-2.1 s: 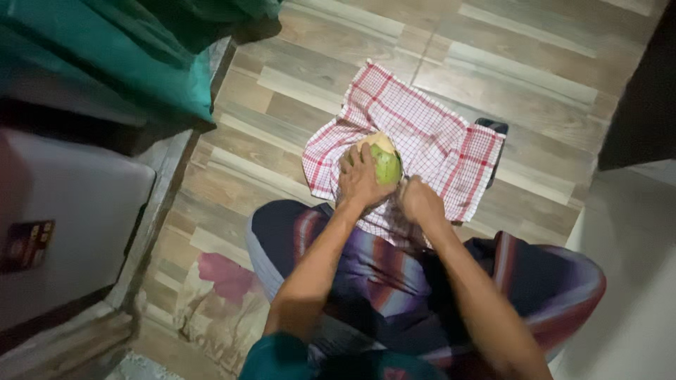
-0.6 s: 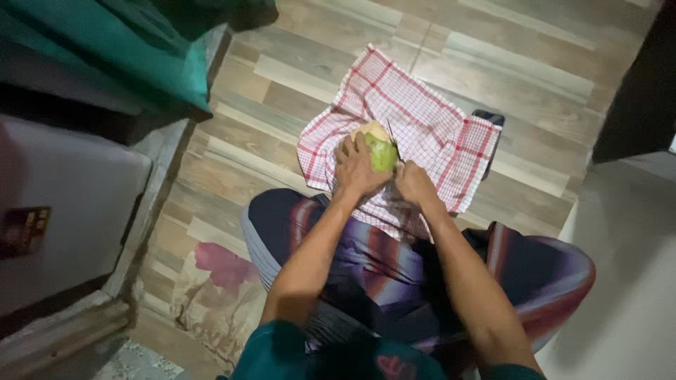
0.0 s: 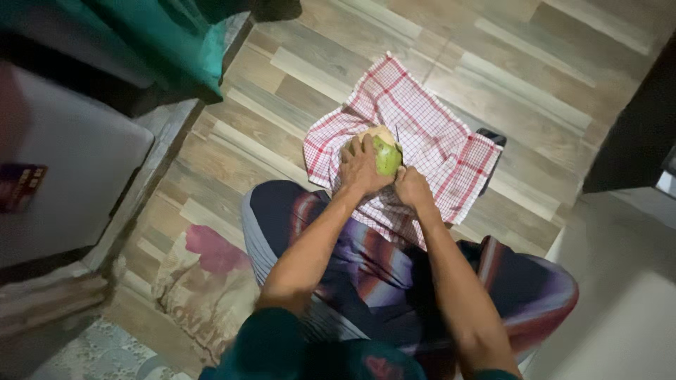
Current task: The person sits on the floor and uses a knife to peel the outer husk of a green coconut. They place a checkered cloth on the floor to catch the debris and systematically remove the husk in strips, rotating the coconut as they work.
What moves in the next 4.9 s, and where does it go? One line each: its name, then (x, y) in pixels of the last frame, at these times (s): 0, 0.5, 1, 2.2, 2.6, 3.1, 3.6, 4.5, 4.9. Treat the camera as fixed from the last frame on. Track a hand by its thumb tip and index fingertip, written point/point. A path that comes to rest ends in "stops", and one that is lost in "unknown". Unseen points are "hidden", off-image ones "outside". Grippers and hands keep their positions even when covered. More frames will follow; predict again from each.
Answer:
kitchen knife: (400, 154) (402, 154) (402, 155) (408, 171) (400, 168) (399, 166) (402, 167) (413, 179) (403, 175)
left hand: (398, 176)/(366, 134) (400, 174)/(366, 131) (397, 174)/(366, 129) (389, 180)/(364, 132) (392, 179)/(366, 133) (392, 175)/(368, 131) (394, 171)/(367, 124) (381, 180)/(365, 133) (383, 188)/(378, 141)
right hand: (400, 166)/(406, 177) (402, 167)/(407, 175) (402, 170)/(409, 179) (413, 193)/(404, 205) (401, 187)/(403, 195) (398, 186)/(402, 195) (399, 183)/(406, 190) (416, 197)/(423, 203) (406, 195)/(409, 201)

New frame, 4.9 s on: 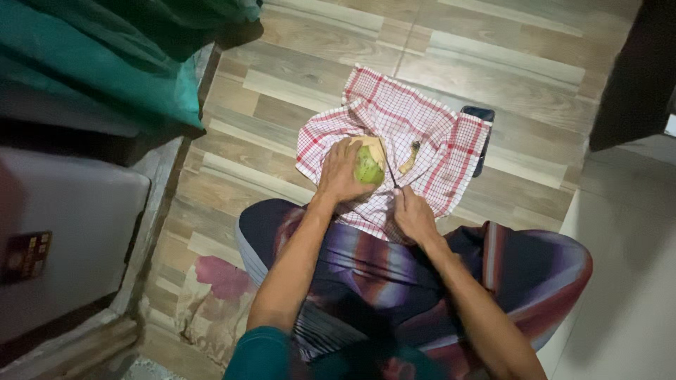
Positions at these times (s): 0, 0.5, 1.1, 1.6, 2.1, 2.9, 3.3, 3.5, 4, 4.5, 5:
kitchen knife: (391, 172) (382, 169) (381, 167) (378, 168) (379, 160) (387, 167) (389, 157) (389, 158) (385, 164) (404, 163) (406, 176)
left hand: (372, 188)/(358, 141) (378, 189)/(351, 138) (382, 185)/(353, 143) (381, 189)/(351, 150) (380, 187)/(352, 145) (375, 184)/(351, 138) (375, 187)/(350, 139) (375, 187)/(350, 140) (375, 184)/(350, 135) (382, 192)/(358, 143) (377, 177)/(333, 146)
right hand: (396, 192)/(402, 196) (388, 191)/(398, 195) (383, 178)/(393, 182) (382, 179)/(392, 181) (384, 173)/(394, 178) (391, 187)/(402, 188) (397, 174)/(392, 190) (400, 181)/(394, 196) (390, 187)/(400, 190) (409, 185)/(408, 194) (414, 200)/(418, 203)

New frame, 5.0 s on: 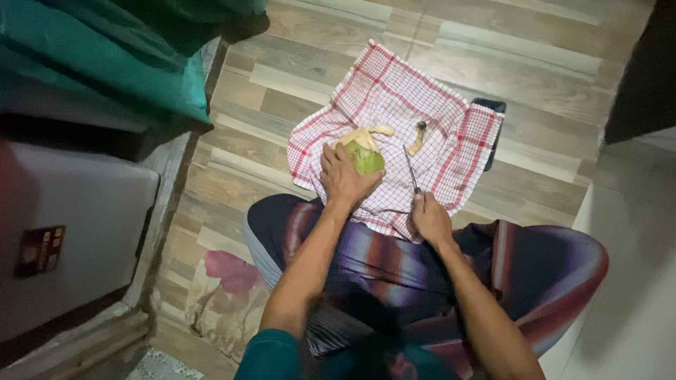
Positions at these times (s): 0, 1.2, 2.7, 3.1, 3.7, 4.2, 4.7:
green coconut: (361, 155) (368, 161) (378, 172) (369, 167) stops
kitchen knife: (411, 172) (408, 179) (401, 168) (397, 178) (411, 169) (379, 173) (392, 168)
left hand: (381, 174)/(337, 142) (386, 176)/(354, 147) (392, 193)/(365, 149) (381, 192)/(359, 146) (383, 190)/(356, 141) (382, 190)/(350, 142) (382, 193)/(354, 148)
right hand: (419, 196)/(423, 199) (413, 199)/(416, 206) (399, 177)/(406, 178) (406, 199)/(410, 204) (417, 192)/(411, 205) (393, 195)/(403, 198) (399, 185)/(412, 188)

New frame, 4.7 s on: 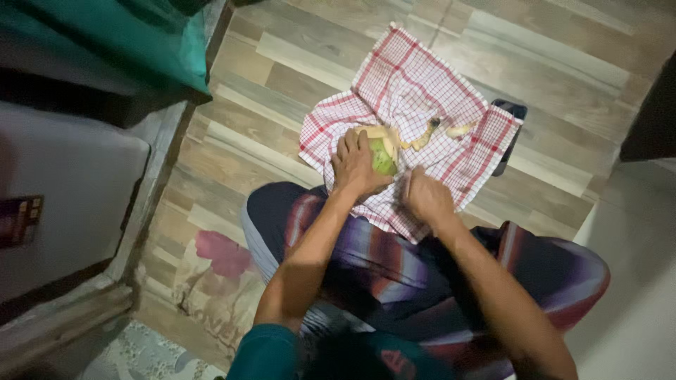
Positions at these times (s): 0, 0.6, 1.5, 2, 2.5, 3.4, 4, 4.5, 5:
kitchen knife: (400, 156) (427, 165) (385, 137) (392, 134) (396, 141) (398, 129) (400, 153) (392, 148) (391, 146)
right hand: (406, 174)/(419, 178) (429, 177)/(430, 184) (395, 150)/(406, 158) (401, 149)/(412, 155) (409, 160)/(417, 167) (403, 145)/(411, 149) (411, 173)/(410, 184) (401, 170)/(411, 177) (398, 160)/(406, 168)

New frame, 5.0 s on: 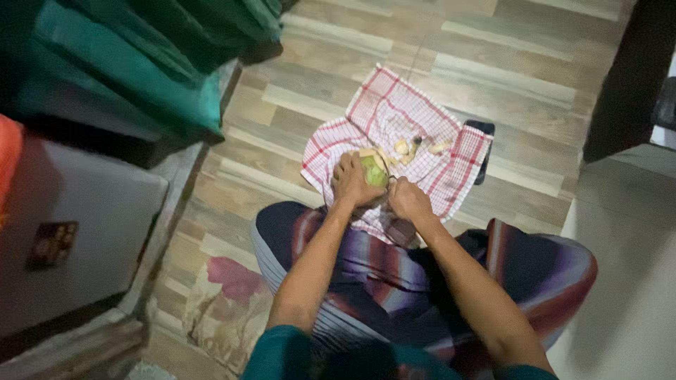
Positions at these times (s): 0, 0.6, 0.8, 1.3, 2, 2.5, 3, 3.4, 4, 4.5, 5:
kitchen knife: (384, 167) (391, 167) (388, 161) (391, 163) (407, 168) (385, 176) (380, 177) (380, 171) (374, 165) (385, 169) (389, 180)
left hand: (385, 190)/(355, 151) (386, 191)/(359, 148) (383, 188)/(357, 147) (379, 188)/(356, 144) (375, 197)/(351, 152) (376, 192)/(346, 149) (375, 200)/(352, 150) (374, 201)/(352, 152) (381, 189)/(353, 148) (375, 198)/(359, 151) (374, 198)/(354, 148)
right hand: (392, 179)/(400, 187) (401, 187)/(408, 193) (397, 180)/(407, 183) (399, 178)/(409, 181) (417, 187)/(425, 192) (395, 190)/(402, 195) (390, 192)/(400, 199) (392, 186)/(397, 198) (380, 172)/(390, 184) (391, 190)/(402, 192) (396, 193)/(400, 200)

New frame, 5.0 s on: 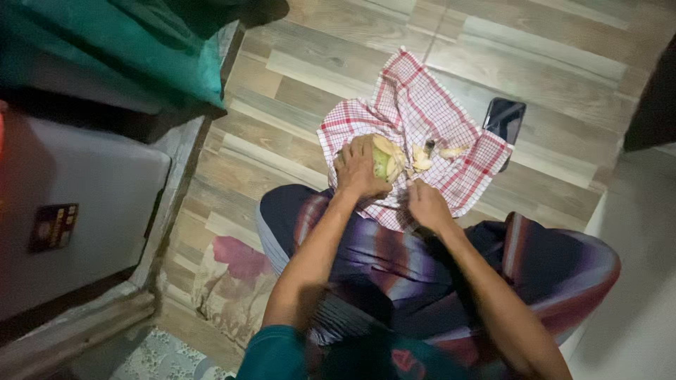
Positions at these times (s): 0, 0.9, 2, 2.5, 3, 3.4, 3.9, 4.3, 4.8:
green coconut: (379, 161) (377, 162) (371, 149) (372, 150) (378, 158) (376, 158) (372, 149) (377, 155) (376, 150)
kitchen knife: (405, 169) (387, 151) (388, 146) (391, 150) (407, 152) (394, 157) (388, 145) (404, 156) (393, 159)
left hand: (387, 189)/(368, 134) (395, 174)/(367, 137) (387, 173)/(356, 125) (388, 175)/(360, 124) (389, 184)/(365, 131) (385, 186)/(367, 131) (382, 178)/(367, 124) (382, 182)/(368, 129) (389, 179)/(362, 125)
right hand: (412, 184)/(415, 191) (392, 161)/(400, 173) (395, 170)/(406, 176) (401, 173)/(409, 181) (414, 166)/(414, 174) (408, 177)/(410, 187) (396, 166)/(406, 172) (408, 176)/(410, 181) (401, 180)/(404, 188)

